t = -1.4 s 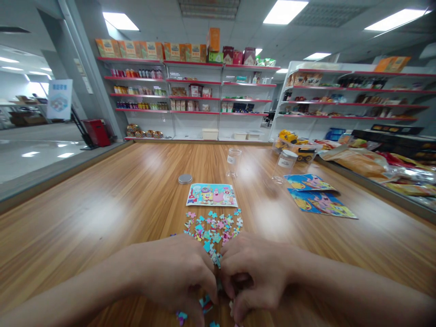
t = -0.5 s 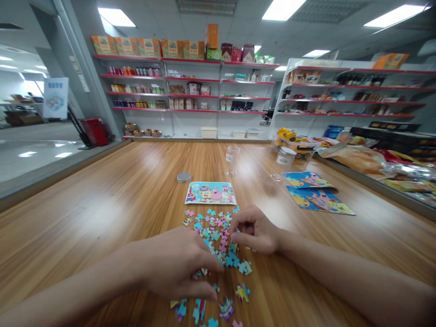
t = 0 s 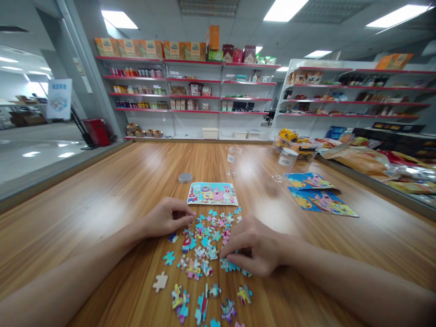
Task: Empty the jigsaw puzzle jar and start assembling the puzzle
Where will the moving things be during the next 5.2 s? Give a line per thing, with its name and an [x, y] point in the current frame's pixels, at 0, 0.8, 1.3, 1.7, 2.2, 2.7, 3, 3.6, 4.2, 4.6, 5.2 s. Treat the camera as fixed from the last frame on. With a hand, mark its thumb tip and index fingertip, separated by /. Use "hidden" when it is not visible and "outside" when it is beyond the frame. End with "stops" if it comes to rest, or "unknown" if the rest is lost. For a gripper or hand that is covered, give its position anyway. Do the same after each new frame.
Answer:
left hand: [194, 218]/[194, 221] [157, 304]/[172, 281] [172, 266]/[174, 265] [166, 284]/[174, 280] [158, 298]/[175, 287] [162, 290]/[165, 281] [163, 273]/[161, 282] [194, 278]/[207, 271] [203, 249]/[200, 256] [198, 223]/[204, 219] [203, 236]/[211, 233]
right hand: [231, 258]/[220, 261] [229, 252]/[223, 256] [228, 256]/[220, 258] [227, 258]/[220, 260] [228, 258]/[220, 260] [223, 261]/[217, 261] [222, 263]/[215, 255] [225, 261]/[217, 263] [227, 253]/[223, 259] [227, 229]/[218, 230] [216, 242]/[209, 234]

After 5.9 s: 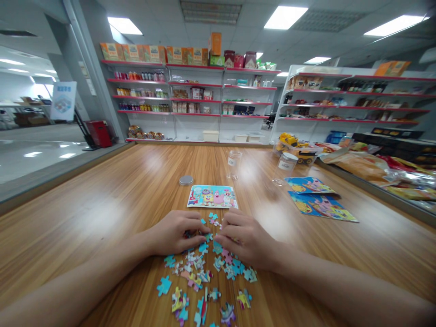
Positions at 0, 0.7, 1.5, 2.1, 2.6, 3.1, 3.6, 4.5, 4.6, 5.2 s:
turquoise puzzle piece: [164, 286] [164, 286] [164, 286] [164, 286] [164, 286] [164, 286] [161, 290] [158, 294] stops
left hand: [204, 239]/[208, 237] [196, 249]/[212, 252] [197, 229]/[212, 225] [203, 247]/[222, 228] [205, 261]/[223, 241] [205, 256]/[216, 245] [205, 274]/[229, 237] [204, 287]/[231, 241] [204, 284]/[229, 240] [213, 322]/[245, 275]
right hand: [216, 240]/[225, 248] [222, 247]/[215, 251] [228, 229]/[221, 229] [227, 222]/[223, 219] [224, 235]/[219, 233] [226, 233]/[219, 231] [231, 219]/[226, 221] [249, 249]/[253, 235] [255, 261]/[259, 243] [250, 242]/[259, 237]

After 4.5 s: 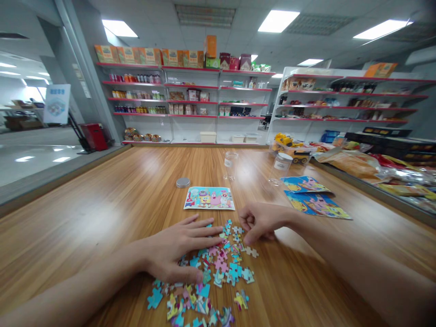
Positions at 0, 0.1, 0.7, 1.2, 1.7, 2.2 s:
left hand: [202, 289]/[228, 242] [202, 287]/[227, 241] [210, 324]/[243, 276] outside/[241, 277] [210, 298]/[229, 276] [175, 190]/[160, 208]
right hand: [246, 250]/[250, 235] [253, 261]/[256, 243] [247, 242]/[256, 238] [243, 274]/[263, 260] [243, 262]/[262, 252] [249, 199]/[264, 208]

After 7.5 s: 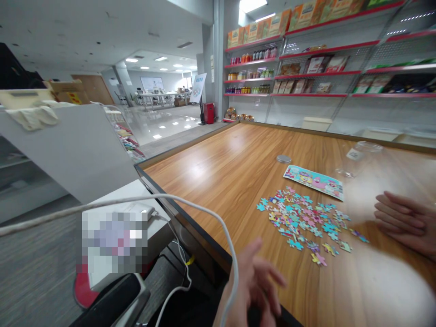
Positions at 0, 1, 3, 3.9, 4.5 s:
pile of jigsaw puzzle pieces: [305, 221] [307, 214] [316, 220] [296, 222] [296, 224]
left hand: [282, 326]/[279, 250] [304, 197]/[313, 203] unknown
right hand: [379, 193]/[406, 213] [320, 201]/[310, 199] [327, 205]/[314, 201] [319, 213]/[311, 213] [327, 217]/[316, 218]

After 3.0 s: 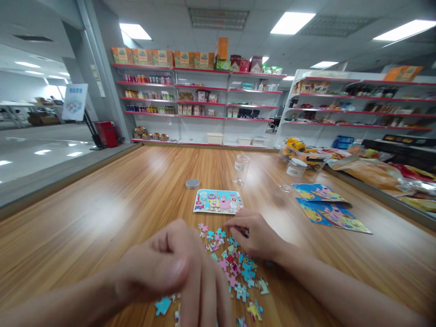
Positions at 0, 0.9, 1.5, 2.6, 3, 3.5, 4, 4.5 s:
pile of jigsaw puzzle pieces: [228, 268] [212, 285] [212, 290] [212, 289] [212, 289] [212, 289] [212, 293] [213, 298]
pale pink puzzle piece: hidden hidden [215, 237] [220, 228] stops
right hand: [233, 229]/[223, 230] [230, 243]/[224, 247] [236, 248]/[229, 254] [233, 234]/[227, 237] [239, 217]/[237, 219] [234, 243]/[231, 245] [238, 255]/[229, 258] [234, 265]/[222, 258]

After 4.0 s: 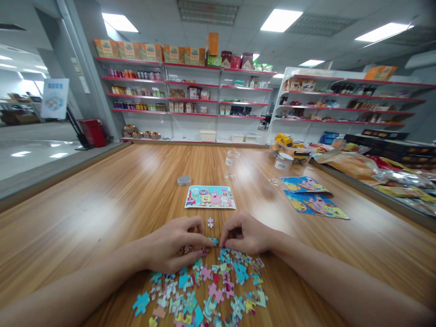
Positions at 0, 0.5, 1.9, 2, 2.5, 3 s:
pile of jigsaw puzzle pieces: [203, 283] [203, 288] [188, 281] [188, 280] [186, 282] [185, 285]
left hand: [201, 253]/[216, 248] [202, 266]/[215, 270] [178, 282]/[195, 247] [179, 278]/[195, 248] [173, 281]/[203, 241] [170, 281]/[209, 230]
right hand: [228, 246]/[219, 250] [224, 256]/[213, 250] outside/[181, 281] [192, 325]/[182, 281] outside/[180, 278] outside/[177, 281]

